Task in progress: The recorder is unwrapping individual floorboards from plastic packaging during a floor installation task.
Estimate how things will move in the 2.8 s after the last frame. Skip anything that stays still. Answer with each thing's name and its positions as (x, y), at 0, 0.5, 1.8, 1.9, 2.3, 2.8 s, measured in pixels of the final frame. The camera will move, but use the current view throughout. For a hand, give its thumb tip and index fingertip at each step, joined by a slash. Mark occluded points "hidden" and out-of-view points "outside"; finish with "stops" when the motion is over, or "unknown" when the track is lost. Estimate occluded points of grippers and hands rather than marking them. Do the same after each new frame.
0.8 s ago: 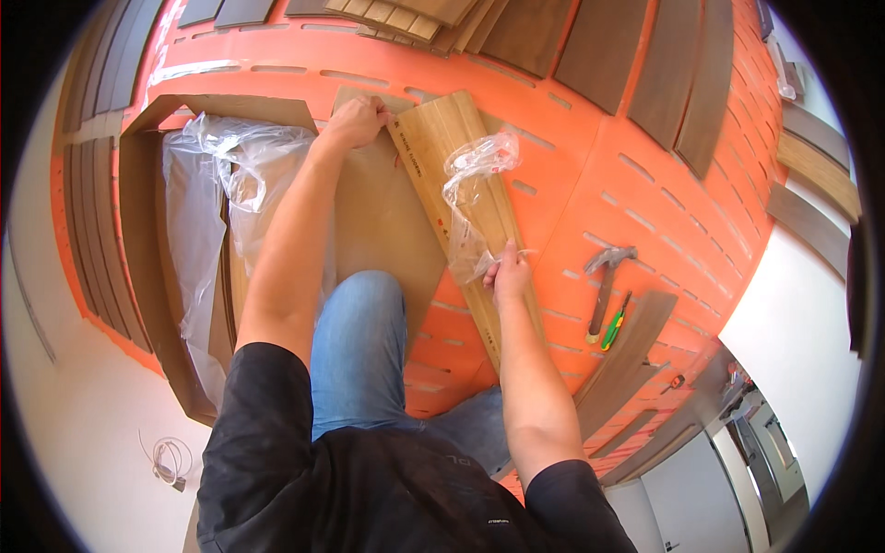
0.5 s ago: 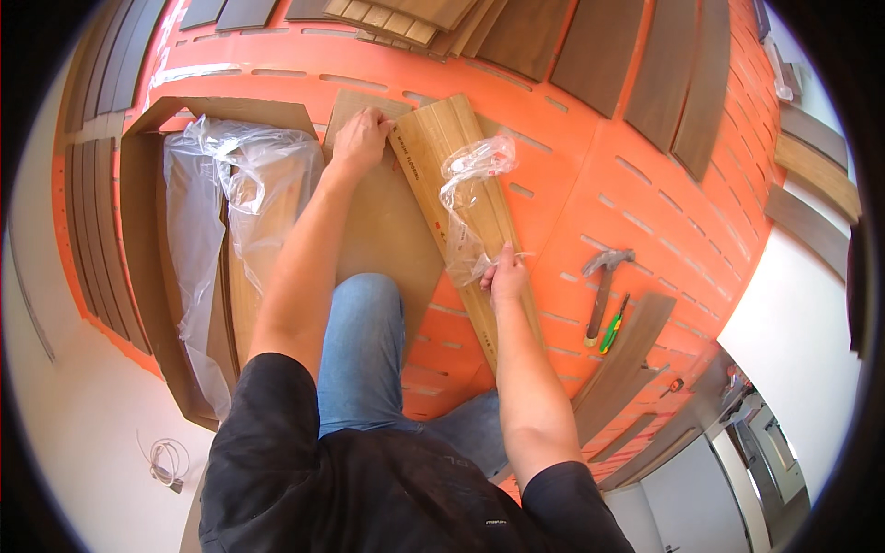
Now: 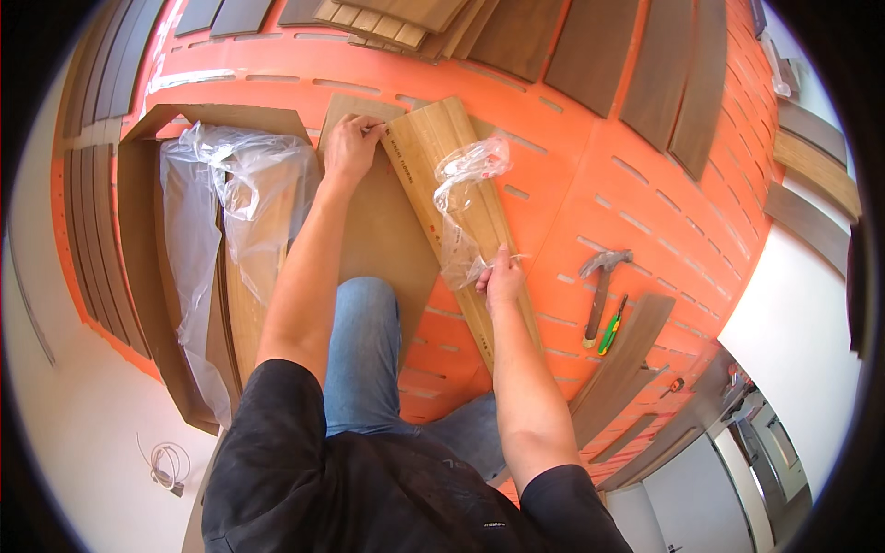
left hand: (383, 128)/(380, 127) (390, 126)/(386, 122) (355, 145)/(354, 135) (359, 134)/(353, 123) (374, 129)/(367, 110) (376, 127)/(376, 112)

